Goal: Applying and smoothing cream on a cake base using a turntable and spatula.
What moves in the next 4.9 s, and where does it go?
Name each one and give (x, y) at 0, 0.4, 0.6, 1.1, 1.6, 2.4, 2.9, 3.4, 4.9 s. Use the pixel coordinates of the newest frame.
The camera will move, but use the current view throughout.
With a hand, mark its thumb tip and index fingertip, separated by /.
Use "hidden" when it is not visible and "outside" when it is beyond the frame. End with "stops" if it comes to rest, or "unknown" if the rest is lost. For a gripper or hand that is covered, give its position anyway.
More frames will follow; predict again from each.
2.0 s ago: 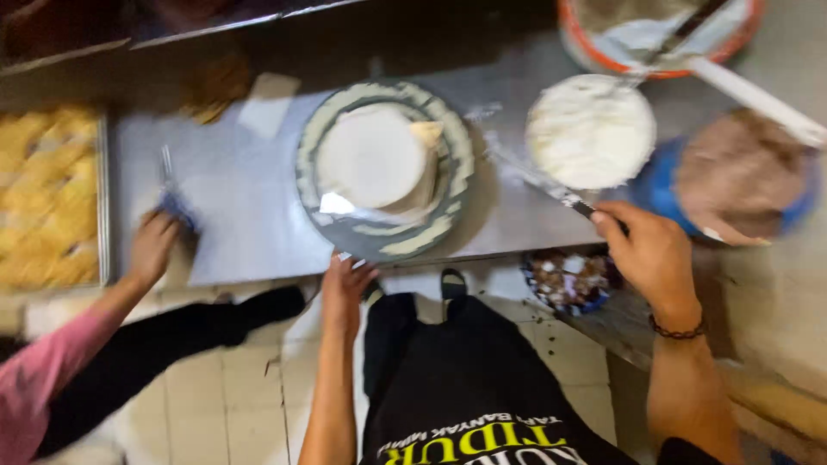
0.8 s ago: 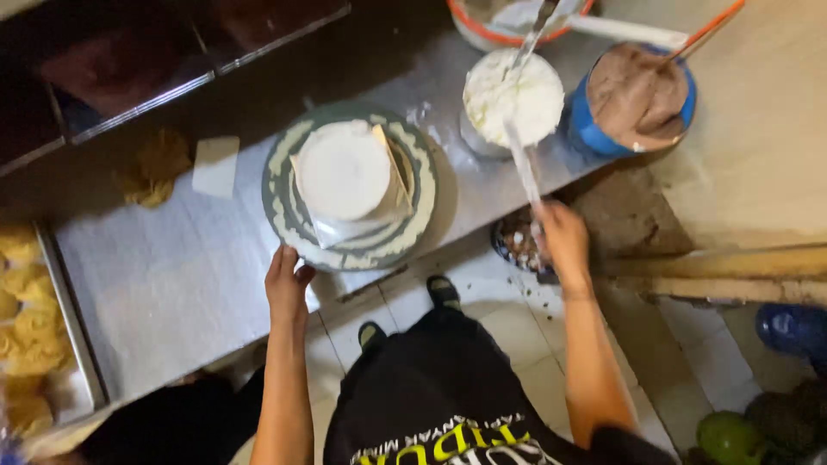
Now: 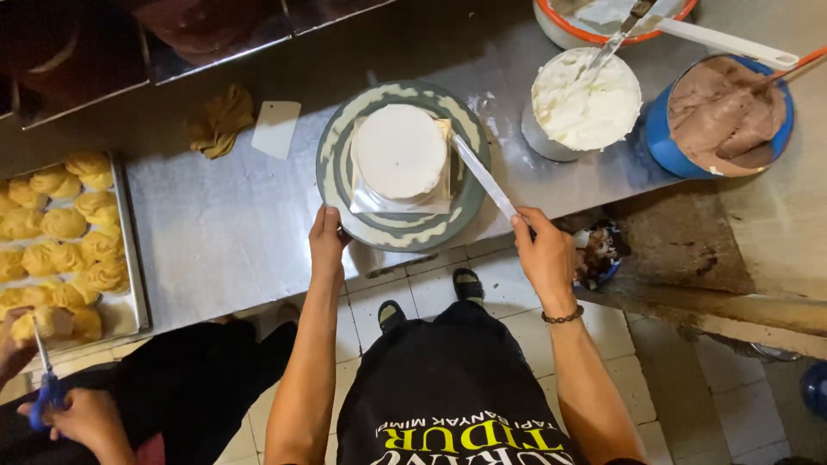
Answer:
metal icing spatula with black handle: (498, 196) (483, 207) (474, 214) (471, 227) (465, 230) (456, 237) (452, 238) (547, 233) (484, 213)
white frosted cake on square foil board: (401, 154) (397, 146) (392, 143) (394, 142) (393, 139) (397, 138) (396, 135) (395, 150) (404, 154)
left hand: (330, 207)/(327, 198) (355, 229)/(361, 226) (356, 237)/(371, 233) (375, 236)/(385, 242) (381, 230)/(393, 237) (396, 239)/(390, 238) (364, 227)/(365, 219) (375, 244)/(386, 242) (368, 244)/(365, 232)
right hand: (518, 218)/(515, 214) (501, 231)/(501, 226) (496, 243)/(496, 235) (493, 254)/(493, 249) (488, 260)/(488, 253) (483, 267)/(483, 260) (479, 272)/(479, 269) (566, 293)/(557, 247) (503, 242)/(497, 210)

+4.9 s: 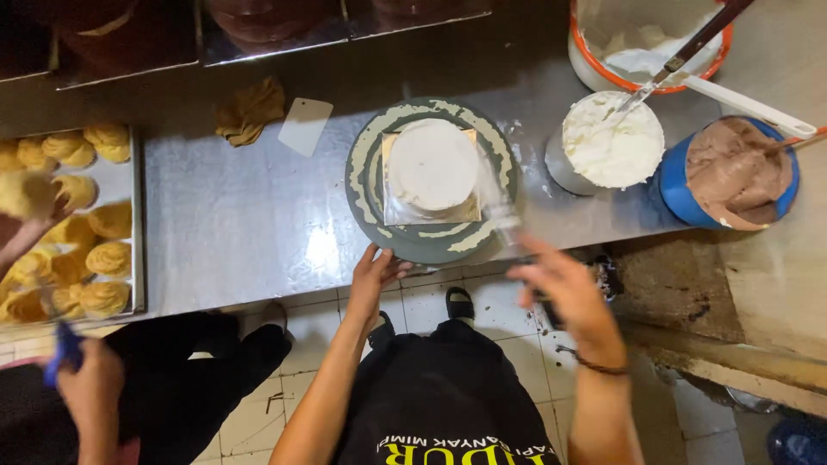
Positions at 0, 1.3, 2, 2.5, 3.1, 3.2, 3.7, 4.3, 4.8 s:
metal icing spatula with black handle: (508, 232) (505, 187) (465, 206) (565, 207) (567, 253) (540, 221) (496, 179) (456, 223) (548, 216)
worn green cake turntable: (432, 182) (427, 175) (423, 174) (419, 165) (438, 181) (431, 176) (430, 173) (428, 174) (417, 176)
white frosted cake on square foil board: (433, 167) (432, 158) (427, 158) (422, 149) (439, 166) (433, 160) (433, 156) (431, 157) (419, 162)
left hand: (388, 249)/(384, 237) (378, 238)/(368, 223) (379, 243)/(369, 228) (365, 241)/(371, 233) (359, 226)/(360, 212) (370, 231)/(364, 216) (371, 231)/(370, 221) (372, 230)/(372, 222) (374, 251)/(376, 245)
right hand: (524, 262)/(520, 230) (526, 246)/(516, 213) (475, 261)/(470, 224) (564, 245)/(573, 225) (577, 331)/(577, 288) (554, 298)/(552, 256) (515, 252)/(506, 219) (484, 274)/(476, 238) (549, 257)/(555, 237)

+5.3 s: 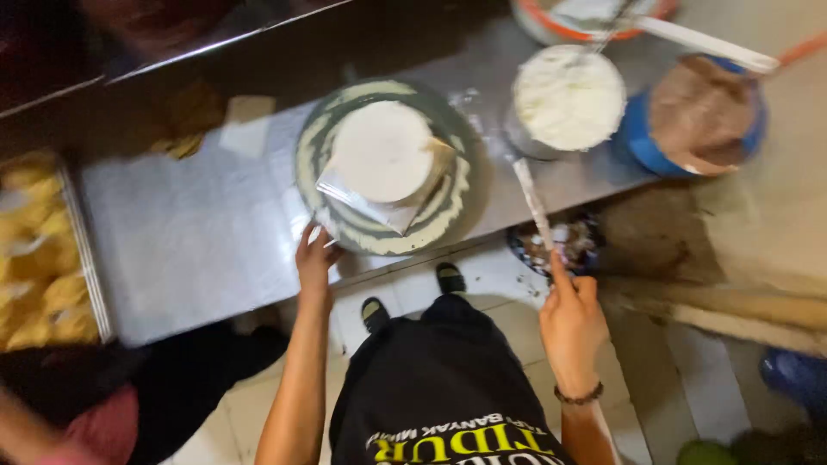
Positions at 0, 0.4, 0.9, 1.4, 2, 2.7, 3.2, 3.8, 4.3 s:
metal icing spatula with black handle: (539, 220) (463, 166) (441, 171) (434, 217) (598, 226) (436, 166) (413, 184) (520, 190) (550, 236)
left hand: (322, 232)/(320, 220) (345, 233)/(339, 225) (352, 237)/(351, 228) (354, 243)/(354, 235) (336, 238)/(334, 232) (333, 234)/(331, 224) (340, 237)/(338, 227) (325, 253)/(336, 245) (327, 230)/(336, 229)
right hand: (558, 295)/(553, 256) (493, 234)/(480, 202) (471, 239)/(455, 204) (468, 266)/(454, 227) (614, 303)/(612, 257) (467, 233)/(451, 202) (445, 249)/(429, 213) (527, 231)/(532, 211) (561, 303)/(559, 260)

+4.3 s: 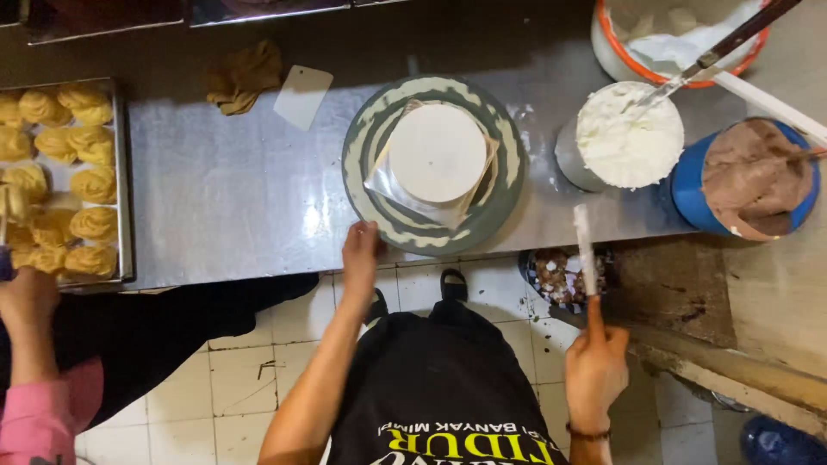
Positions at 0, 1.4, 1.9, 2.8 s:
metal icing spatula with black handle: (589, 271) (432, 246) (618, 249) (494, 252)
worn green cake turntable: (432, 165) (423, 168) (446, 180) (432, 196)
white frosted cake on square foil board: (437, 154) (427, 156) (453, 168) (443, 191)
left hand: (371, 226)/(377, 227) (385, 238)/(379, 229) (363, 247)/(375, 236) (224, 133)/(221, 118)
right hand: (590, 339)/(596, 297) (457, 292)/(445, 255) (599, 312)/(615, 279) (487, 270)/(499, 245)

